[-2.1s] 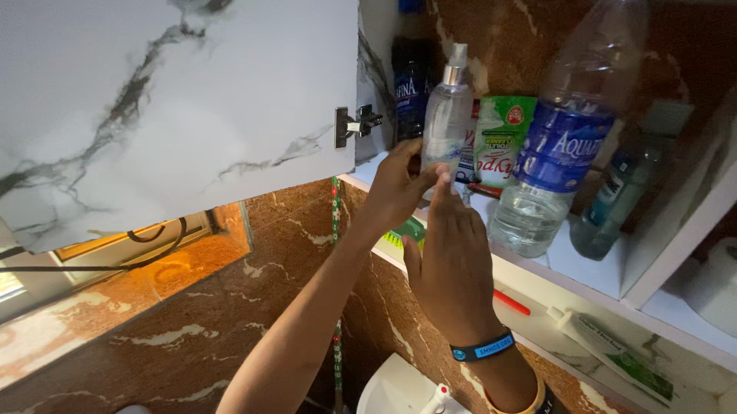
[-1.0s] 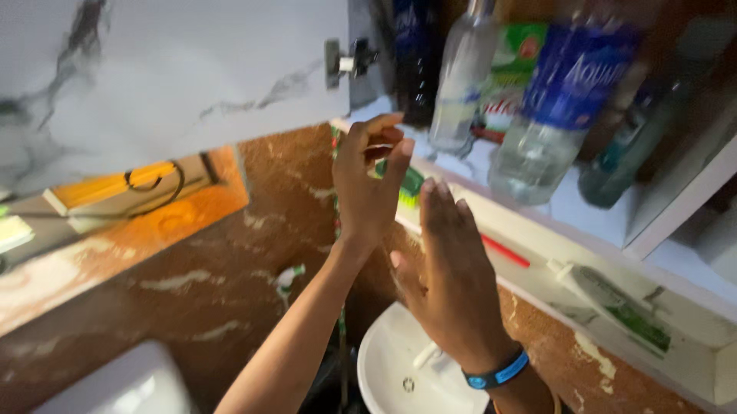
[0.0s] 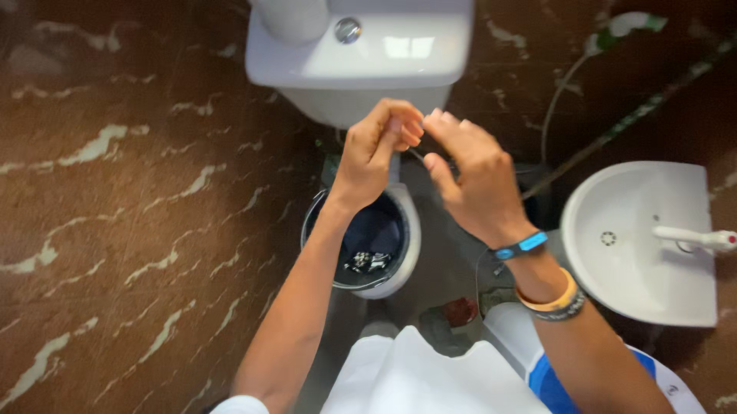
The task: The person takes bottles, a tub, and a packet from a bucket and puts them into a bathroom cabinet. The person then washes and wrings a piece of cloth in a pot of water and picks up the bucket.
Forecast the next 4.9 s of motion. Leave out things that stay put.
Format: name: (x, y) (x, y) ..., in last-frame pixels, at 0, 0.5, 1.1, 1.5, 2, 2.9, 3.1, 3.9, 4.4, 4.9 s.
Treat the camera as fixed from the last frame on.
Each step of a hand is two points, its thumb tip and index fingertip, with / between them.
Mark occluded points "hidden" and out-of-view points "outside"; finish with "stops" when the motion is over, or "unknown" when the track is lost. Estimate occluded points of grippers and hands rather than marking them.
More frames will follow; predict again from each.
black WAW detergent packet: (368, 262) (368, 262) (352, 237) (342, 222) (325, 209) (454, 181) (542, 208) hidden hidden hidden
left hand: (400, 118)/(416, 119) (321, 197)/(329, 190) (311, 210)/(318, 200) (306, 209)/(312, 196) (306, 224)/(313, 190) (410, 206)/(419, 192) (479, 231)/(490, 215) unknown
right hand: (430, 158)/(432, 117) (329, 215)/(331, 203) (338, 227)/(344, 226) (338, 217)/(339, 216) (326, 212)/(322, 207) (465, 213)/(491, 184) (530, 256)/(550, 234) unknown

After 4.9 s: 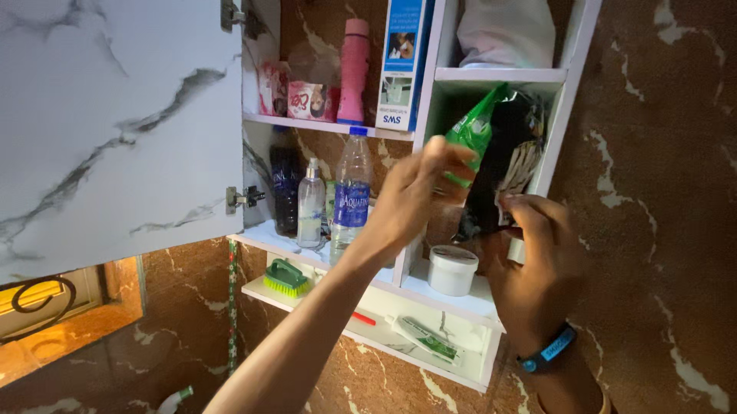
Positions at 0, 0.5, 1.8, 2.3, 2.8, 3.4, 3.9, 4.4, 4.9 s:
black WAW detergent packet: (507, 161) (515, 142) (494, 146) (516, 145) (527, 147) (542, 180) hidden hidden hidden
green plastic packet: (474, 130) (486, 118) (482, 118) (488, 117) (493, 116) (489, 154) hidden hidden hidden
left hand: (442, 144)/(473, 159) (485, 147)/(489, 102) (485, 154)/(469, 124) (493, 166)/(491, 130) (494, 177)/(491, 150) (513, 188)/(497, 192) (482, 342)/(448, 373) outside outside
right hand: (488, 223)/(504, 198) (500, 194)/(522, 179) (494, 198)/(496, 168) (479, 201)/(491, 183) (485, 205)/(496, 185) (523, 228)/(523, 229) (540, 356)/(552, 409) outside outside

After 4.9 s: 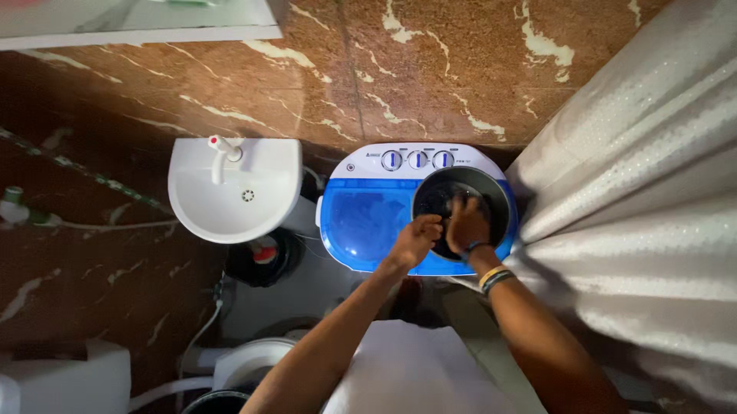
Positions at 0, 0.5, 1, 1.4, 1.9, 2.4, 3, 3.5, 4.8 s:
dark metal pot: (461, 212) (461, 212) (461, 212) (461, 212) (461, 212) (461, 212) (465, 215) (446, 219) (237, 227)
dark wet cloth: (449, 207) (447, 222) (454, 214) (462, 205) (460, 210) (468, 223) (456, 224) (442, 221) hidden
left hand: (438, 228)/(441, 221) (447, 214)/(457, 218) (450, 206)/(466, 210) (445, 198)/(467, 206) (454, 191)/(478, 195) (452, 190)/(451, 191) (435, 211)/(421, 211) (404, 227)/(396, 217) (161, 249)/(158, 245)
right hand: (447, 221)/(458, 197) (443, 207)/(453, 220) (458, 199)/(458, 202) (461, 197)/(459, 192) (453, 197)/(451, 208) (488, 199)/(485, 189) (464, 224)/(468, 222) (438, 213)/(438, 212) (252, 194)/(244, 181)

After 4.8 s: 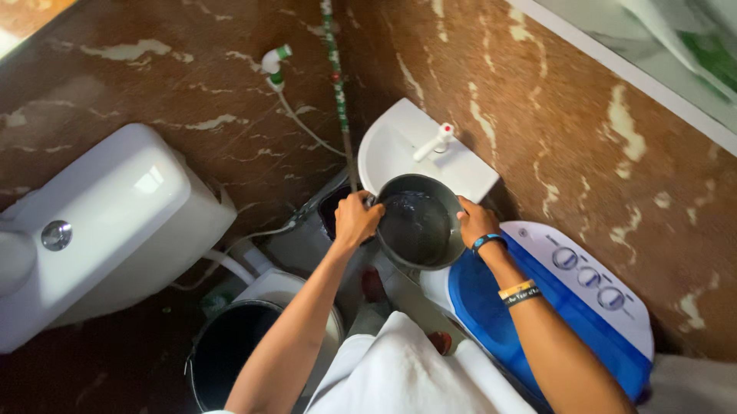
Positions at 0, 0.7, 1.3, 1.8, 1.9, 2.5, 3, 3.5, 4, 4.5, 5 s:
dark metal pot: (419, 222) (402, 185) (384, 160) (383, 138) (383, 136) (377, 120) stops
white tap handle with red dot: (447, 130) (447, 130) (447, 130) (439, 124) (436, 124) (433, 104) stops
left hand: (381, 206)/(374, 197) (381, 139)/(370, 157) (369, 126)/(358, 144) (360, 141)/(357, 150) (361, 140)/(351, 140) (384, 140)/(381, 124) (419, 155)/(420, 154) (414, 160)/(421, 158) (413, 166)/(421, 161) (399, 145)/(410, 146) (404, 163)/(412, 161)
right hand: (460, 210)/(460, 194) (439, 196)/(433, 198) (434, 176)/(428, 181) (438, 118)/(441, 110) (439, 117)/(434, 115) (399, 152)/(397, 156) (424, 158)/(418, 156) (416, 154)/(413, 157) (417, 162)/(412, 166) (404, 155)/(403, 160) (414, 151)/(407, 155)

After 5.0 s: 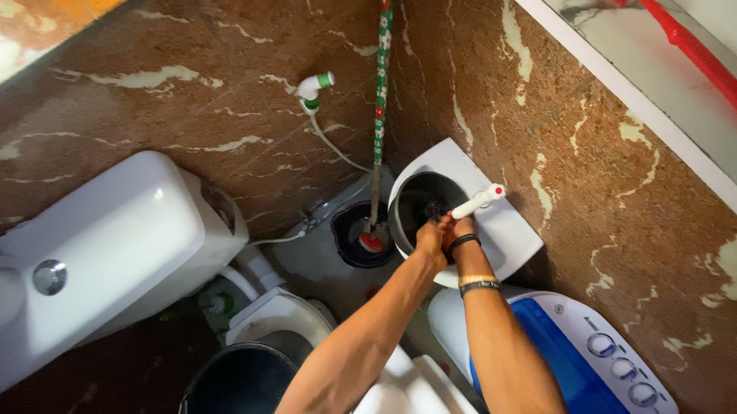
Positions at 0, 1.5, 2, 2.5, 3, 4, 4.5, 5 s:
dark metal pot: (431, 216) (437, 238) (474, 304) (565, 408) outside stops
dark wet cloth: hidden (432, 231) (457, 283) (561, 399) outside outside outside outside
left hand: (437, 222)/(446, 221) (407, 236)/(387, 216) (431, 297)/(431, 274) (514, 391)/(515, 366) outside outside outside outside
right hand: (450, 209)/(440, 209) (485, 191)/(494, 187) (466, 303)/(472, 272) (557, 404)/(570, 410) outside outside outside outside

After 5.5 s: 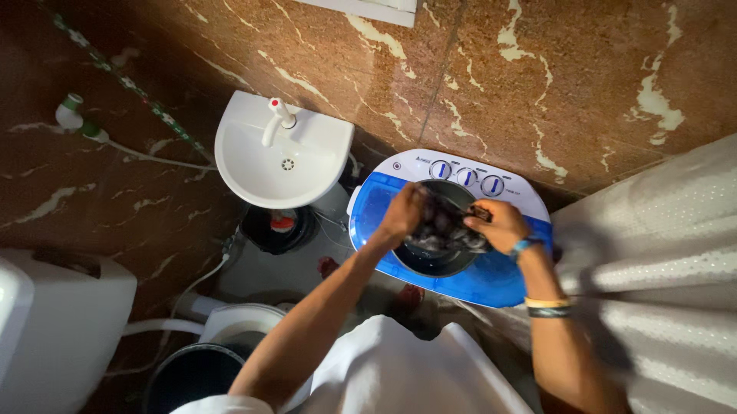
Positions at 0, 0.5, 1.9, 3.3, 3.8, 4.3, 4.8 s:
dark wet cloth: (444, 227) (429, 226) (421, 214) (430, 231) (427, 227) (416, 221) (428, 219)
left hand: (419, 192)/(421, 193) (419, 217)/(412, 198) (434, 197)/(451, 206) (423, 203)/(440, 207) (438, 220)/(443, 222) (432, 203)/(448, 207) (428, 217)/(444, 216)
right hand: (464, 221)/(466, 213) (439, 213)/(441, 197) (416, 210)/(417, 212) (429, 202)/(436, 217) (432, 223)/(447, 208) (419, 211)/(426, 221) (424, 229)/(427, 215)

